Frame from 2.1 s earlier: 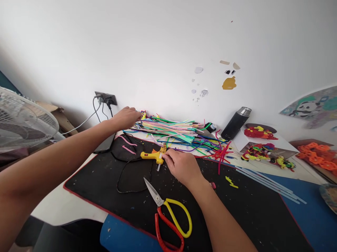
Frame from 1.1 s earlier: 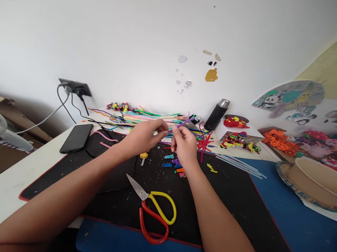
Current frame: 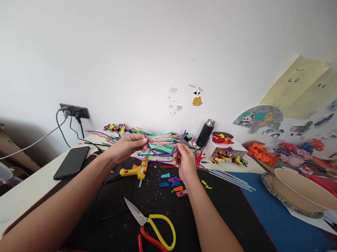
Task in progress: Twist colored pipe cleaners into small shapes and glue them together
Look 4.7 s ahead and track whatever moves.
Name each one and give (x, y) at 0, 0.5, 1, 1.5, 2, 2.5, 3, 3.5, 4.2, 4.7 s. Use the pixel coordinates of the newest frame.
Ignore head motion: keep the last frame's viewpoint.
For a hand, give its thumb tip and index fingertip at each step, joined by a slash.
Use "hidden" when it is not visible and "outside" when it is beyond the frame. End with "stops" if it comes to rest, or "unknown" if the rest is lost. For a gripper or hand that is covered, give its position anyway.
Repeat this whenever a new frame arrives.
dark purple pipe cleaner: (163, 155) (154, 166) (149, 169) (145, 172) (143, 173) (145, 170) (141, 164) (144, 173) (165, 156) (175, 163)
left hand: (148, 140)/(149, 144) (155, 141)/(153, 147) (157, 142)/(156, 145) (156, 143)/(158, 146) (158, 146)/(157, 150) (158, 146)/(157, 150) (156, 141)/(151, 149) (165, 152)/(156, 161) (171, 160)/(169, 164) (178, 174)/(176, 184)
right hand: (179, 143)/(176, 147) (158, 153)/(155, 162) (155, 155)/(154, 164) (153, 157)/(153, 166) (150, 159)/(150, 167) (151, 159)/(151, 168) (157, 153)/(154, 161) (164, 148)/(163, 153) (168, 147)/(169, 153) (184, 141)/(184, 148)

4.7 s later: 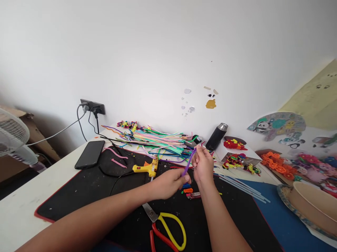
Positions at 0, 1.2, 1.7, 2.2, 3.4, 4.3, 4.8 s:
dark purple pipe cleaner: (188, 165) (179, 162) (186, 169) (181, 166) (175, 167) (171, 170) (168, 172)
left hand: (192, 177)/(188, 185) (181, 164)/(176, 165) (193, 186)/(188, 184) (179, 173)/(182, 174) (131, 138)/(134, 140) (129, 131)/(130, 134) (123, 119)/(124, 120)
right hand: (198, 144)/(196, 151) (191, 145)/(191, 151) (192, 145)/(190, 150) (192, 145)/(190, 151) (187, 146)/(186, 152) (183, 148)/(181, 153) (177, 150)/(176, 156)

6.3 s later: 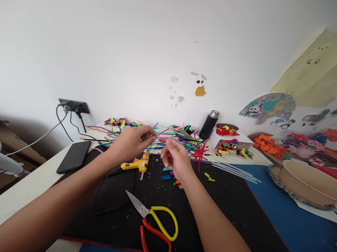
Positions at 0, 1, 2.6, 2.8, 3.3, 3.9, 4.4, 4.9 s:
lavender pipe cleaner: (170, 139) (183, 139) (151, 157) (149, 157) (146, 160) (147, 159) (147, 162) (146, 164)
left hand: (155, 137)/(154, 139) (156, 133)/(158, 127) (159, 138)/(157, 145) (157, 137)/(158, 144) (158, 142)/(158, 147) (160, 144)/(154, 150) (164, 149)/(157, 156) (164, 152)/(157, 161)
right hand: (168, 138)/(160, 141) (175, 135)/(168, 140) (154, 148)/(156, 167) (154, 148)/(156, 168) (153, 149)/(156, 169) (166, 139)/(163, 147) (162, 142)/(161, 145) (159, 145)/(158, 147)

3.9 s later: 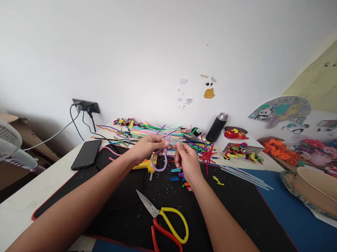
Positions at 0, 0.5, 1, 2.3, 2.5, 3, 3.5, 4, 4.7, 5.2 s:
lavender pipe cleaner: (159, 160) (159, 163) (157, 165) (173, 148) (177, 151) (182, 145) (183, 147) (182, 148) (186, 156) (185, 153)
left hand: (172, 145)/(166, 151) (176, 151)/(169, 157) (176, 153)/(168, 162) (178, 149)/(172, 159) (181, 151)/(172, 160) (175, 147)/(176, 155) (174, 155)/(174, 158) (175, 156)/(171, 156) (182, 172)/(176, 175) (178, 163)/(171, 165)
right hand: (178, 141)/(174, 149) (174, 144)/(172, 147) (171, 147)/(169, 148) (175, 144)/(176, 150) (179, 142)/(179, 150) (197, 135)/(195, 142) (196, 136)/(194, 142) (196, 136)/(194, 142) (196, 137)/(194, 144) (199, 136)/(198, 143)

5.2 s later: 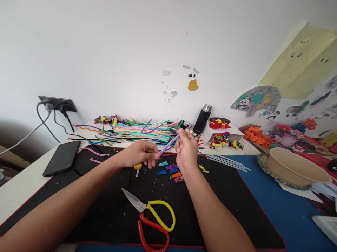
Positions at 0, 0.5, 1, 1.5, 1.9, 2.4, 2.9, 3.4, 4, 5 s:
lavender pipe cleaner: (168, 145) (170, 140) (159, 150) (154, 166) (149, 143) (150, 145) (153, 139) (151, 138) (147, 142) (148, 135)
left hand: (161, 155)/(155, 159) (162, 149)/(156, 154) (158, 141)/(159, 152) (159, 150)/(157, 155) (148, 131)/(148, 133) (150, 134)/(149, 136) (152, 135)/(149, 139) (152, 137)/(150, 143) (148, 141)/(153, 143) (150, 130)/(144, 137)
right hand: (181, 128)/(181, 134) (184, 126)/(183, 133) (174, 128)/(173, 137) (159, 136)/(157, 144) (149, 145)/(147, 138) (148, 148)/(144, 141) (150, 142)/(147, 148) (151, 142)/(149, 151) (147, 144)/(149, 157) (150, 140)/(151, 140)

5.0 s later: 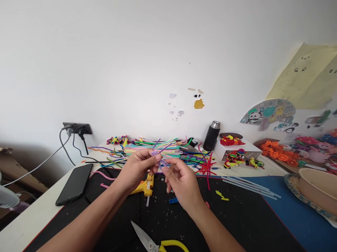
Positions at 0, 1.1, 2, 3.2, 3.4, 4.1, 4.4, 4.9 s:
lavender pipe cleaner: (161, 160) (159, 167) (161, 170) (162, 161) (162, 162) (160, 162) stops
left hand: (162, 156)/(157, 162) (162, 159)/(156, 165) (164, 159)/(157, 168) (168, 158)/(161, 167) (168, 158)/(162, 166) (162, 160)/(161, 159) (162, 159)/(155, 162) (166, 163)/(156, 165)
right hand: (163, 166)/(163, 164) (164, 172)/(157, 176) (158, 182)/(154, 179) (166, 168)/(163, 172) (166, 167)/(164, 174) (167, 164)/(165, 178) (163, 166)/(160, 177) (163, 170)/(162, 180)

